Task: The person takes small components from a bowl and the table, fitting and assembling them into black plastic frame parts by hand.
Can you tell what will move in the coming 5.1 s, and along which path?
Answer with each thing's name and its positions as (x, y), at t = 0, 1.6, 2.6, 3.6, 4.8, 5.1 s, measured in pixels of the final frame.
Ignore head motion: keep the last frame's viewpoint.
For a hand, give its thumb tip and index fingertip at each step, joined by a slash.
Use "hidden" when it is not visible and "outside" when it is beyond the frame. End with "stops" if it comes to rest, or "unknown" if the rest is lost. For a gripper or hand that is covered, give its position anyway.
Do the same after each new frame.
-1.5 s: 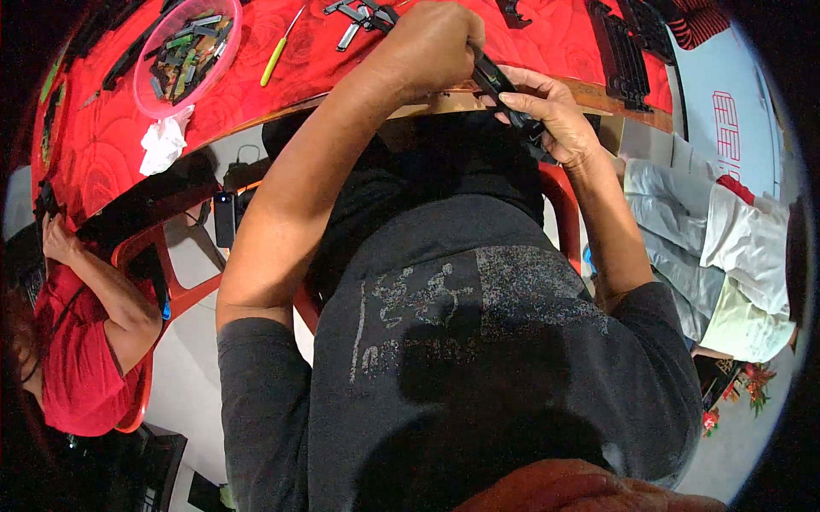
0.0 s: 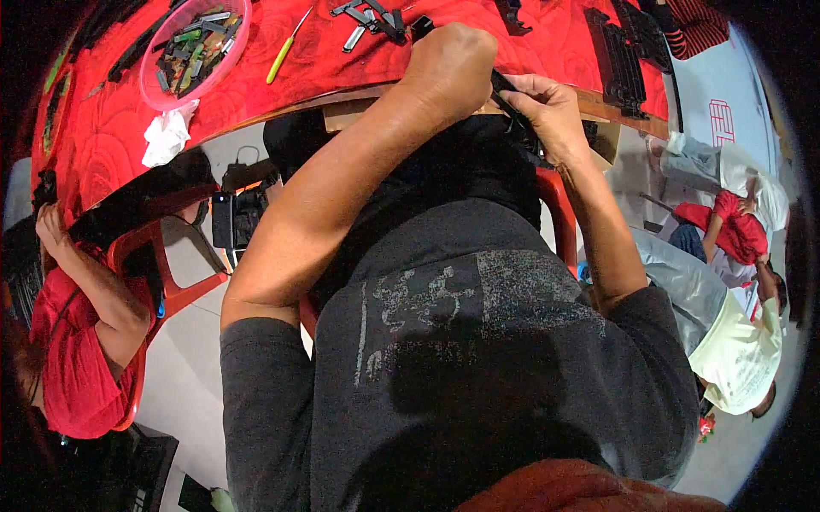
long black plastic frame: (493, 84) (491, 51) (486, 45) stops
left hand: (474, 69)/(473, 61) (463, 41)/(471, 30) (473, 40)/(472, 34) (472, 38)/(470, 34) (471, 16)/(467, 4) (470, 18)/(469, 7)
right hand: (503, 96)/(499, 83) (505, 72)/(504, 68) (501, 69)/(501, 64) (510, 76)/(508, 61) (515, 68)/(511, 59) (512, 70)/(501, 49)

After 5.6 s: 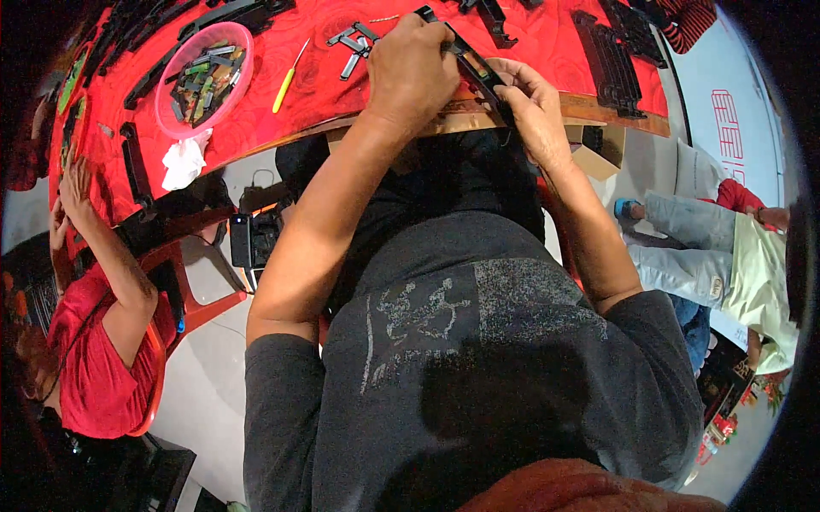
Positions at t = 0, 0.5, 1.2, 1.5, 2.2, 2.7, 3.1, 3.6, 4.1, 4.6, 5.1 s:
long black plastic frame: (473, 65) (473, 70) (465, 44) (474, 28) (483, 65) (487, 85) (489, 88) (481, 74) (502, 82) (505, 85) (496, 58)
small green and orange insert: hidden hidden hidden hidden hidden hidden hidden (480, 69) (506, 79) (509, 83) (498, 54)
left hand: (449, 52)/(448, 38) (450, 54)/(438, 46) (423, 41)/(432, 32) (431, 47)/(440, 35) (474, 61)/(467, 39) (474, 77)/(469, 59) (472, 78)/(468, 62) (441, 39)/(432, 23) (481, 32)/(454, 38) (485, 35)/(452, 40) (477, 9)/(431, 27)
right hand: (499, 86)/(489, 62) (492, 90)/(486, 63) (494, 84)/(495, 50) (497, 69)/(498, 33) (495, 90)/(499, 53) (484, 104)/(481, 67) (483, 104)/(480, 65) (515, 100)/(506, 62) (528, 100)/(522, 83) (531, 103)/(527, 89) (551, 102)/(542, 85)

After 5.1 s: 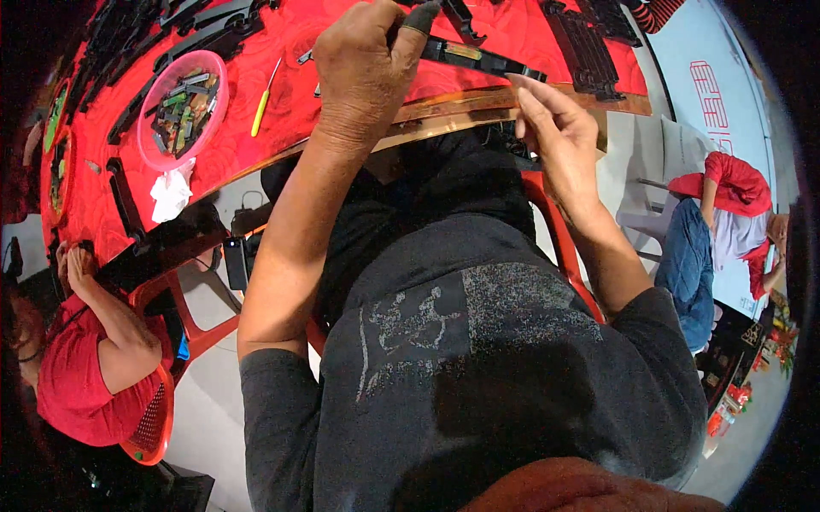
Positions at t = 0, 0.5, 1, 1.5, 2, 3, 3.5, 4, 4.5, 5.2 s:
long black plastic frame: (461, 56) (468, 70) (466, 67) (462, 68) (478, 70) (518, 68) (524, 66) (544, 75) (542, 83) (547, 111)
small green and orange insert: (463, 52) (472, 66) (470, 63) (464, 64) (482, 66) (519, 63) (524, 61) (524, 69) (533, 89) (543, 112)
left hand: (433, 10)/(391, 35) (444, 35)/(415, 44) (423, 39)/(402, 44) (403, 30)/(387, 48) (410, 33)/(404, 43) (429, 34)/(443, 55) (442, 38)/(437, 29) (502, 64)/(535, 49) (499, 89)/(529, 78) (526, 115)/(549, 99)
right hand: (523, 94)/(513, 78) (508, 91)/(490, 77) (507, 88)/(490, 72) (501, 87)/(482, 69) (516, 95)/(500, 70) (570, 87)/(608, 52) (576, 90)/(607, 68) (569, 88)/(599, 61) (574, 74)/(577, 26) (570, 47)/(540, 35)

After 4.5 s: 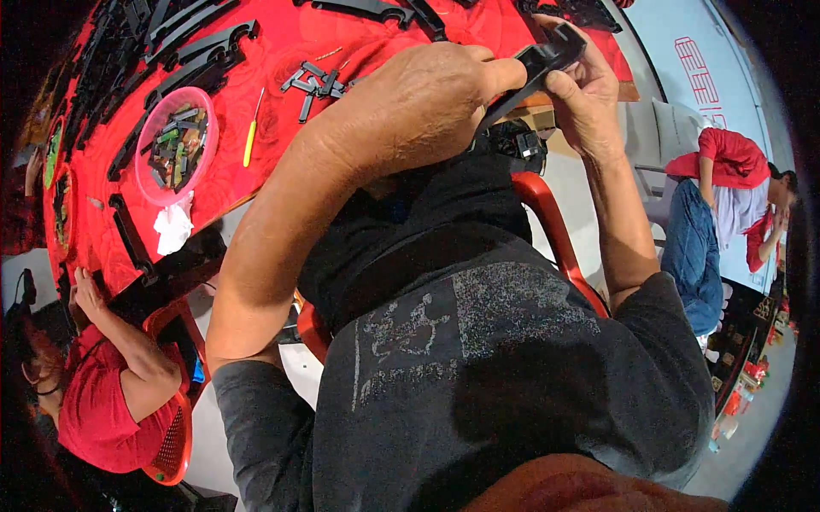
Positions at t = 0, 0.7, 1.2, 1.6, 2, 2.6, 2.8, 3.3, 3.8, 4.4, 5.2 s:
long black plastic frame: (515, 87) (525, 114) (520, 119) (526, 113) (521, 127) (516, 125) (514, 131) (499, 102) (496, 105) (504, 84) (482, 78)
small green and orange insert: (507, 94) (521, 115) (513, 103) (518, 101) hidden hidden hidden (494, 99) (492, 108) (497, 85) (482, 78)
left hand: (472, 100)/(501, 84) (502, 122)/(524, 102) (498, 130)/(526, 122) (490, 137)/(521, 122) (507, 125)/(504, 112) (509, 145)/(497, 122) (507, 143)/(493, 122) (463, 114)/(470, 93) (473, 116)/(484, 85) (492, 140)/(481, 96) (474, 118)/(467, 84)
right hand: (547, 73)/(546, 23) (543, 44)/(511, 37) (522, 57)/(496, 48) (524, 55)/(502, 41) (510, 50)/(490, 39) (496, 59)/(478, 51) (489, 60)/(470, 55) (491, 43)/(470, 42) (492, 39)/(467, 35) (519, 32)/(479, 38) (501, 48)/(477, 63)

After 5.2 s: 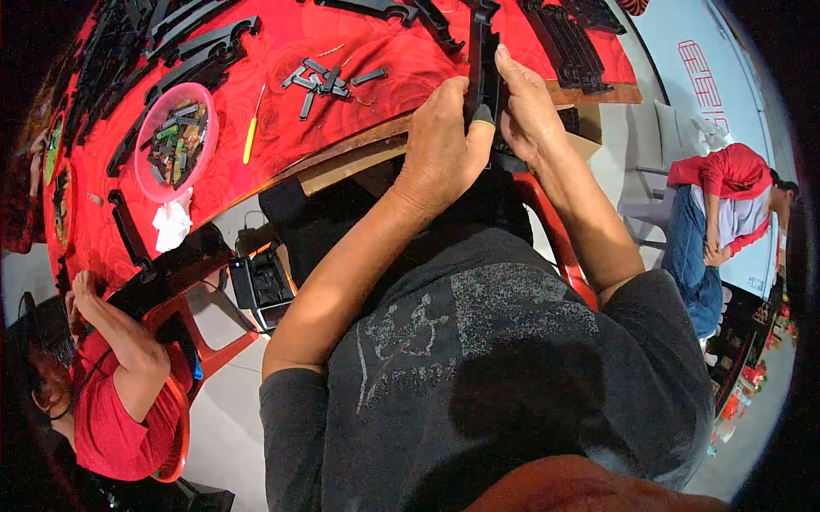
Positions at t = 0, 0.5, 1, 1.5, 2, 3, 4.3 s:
long black plastic frame: (484, 77) (481, 70) (490, 76) (501, 79) (529, 83) (548, 80) (436, 83)
small green and orange insert: (484, 77) (474, 73) (499, 80) (424, 68) hidden hidden hidden
left hand: (476, 117)/(469, 83) (467, 97)/(462, 46) (478, 94)/(484, 77) (448, 75)/(460, 56) (521, 78)/(524, 66) (534, 87)/(539, 73) (430, 122)/(397, 121)
right hand: (503, 47)/(479, 62) (496, 43)/(475, 56) (495, 51)/(483, 68) (521, 48)/(503, 60) (540, 65)/(524, 66) (558, 68)/(539, 62) (478, 12)/(437, 21)

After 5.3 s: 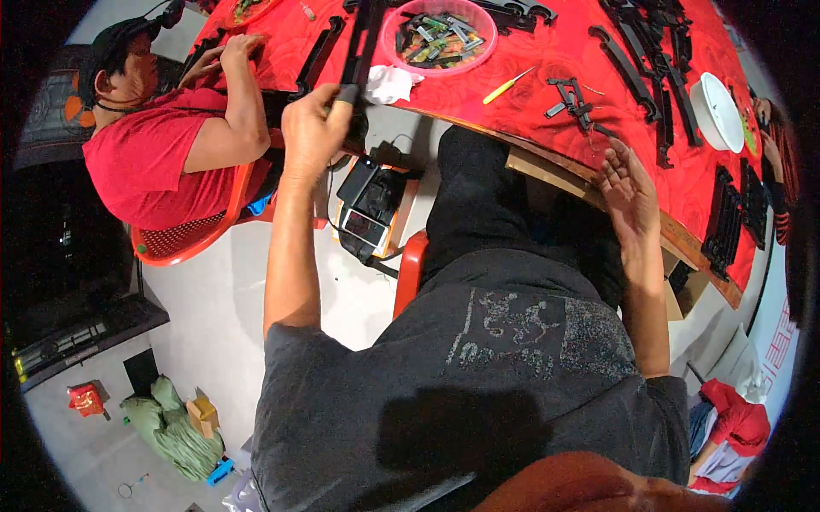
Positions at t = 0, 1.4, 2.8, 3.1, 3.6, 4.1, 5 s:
long black plastic frame: (361, 45) (370, 67) stops
long black plastic frame: (662, 118) (662, 118) (669, 170) (658, 178) (658, 181) (641, 172) (658, 199)
left hand: (349, 99)/(345, 91) (545, 102)/(547, 91) (552, 110)/(554, 104) (555, 98)/(556, 93) (511, 91)/(513, 87) (558, 102)/(557, 94) (652, 188)/(652, 178)
right hand: (633, 155)/(613, 143) (664, 176)/(657, 167) (668, 188)/(659, 180) (654, 193)/(650, 179) (660, 192)/(649, 175) (649, 184)/(634, 171) (663, 206)/(655, 190)

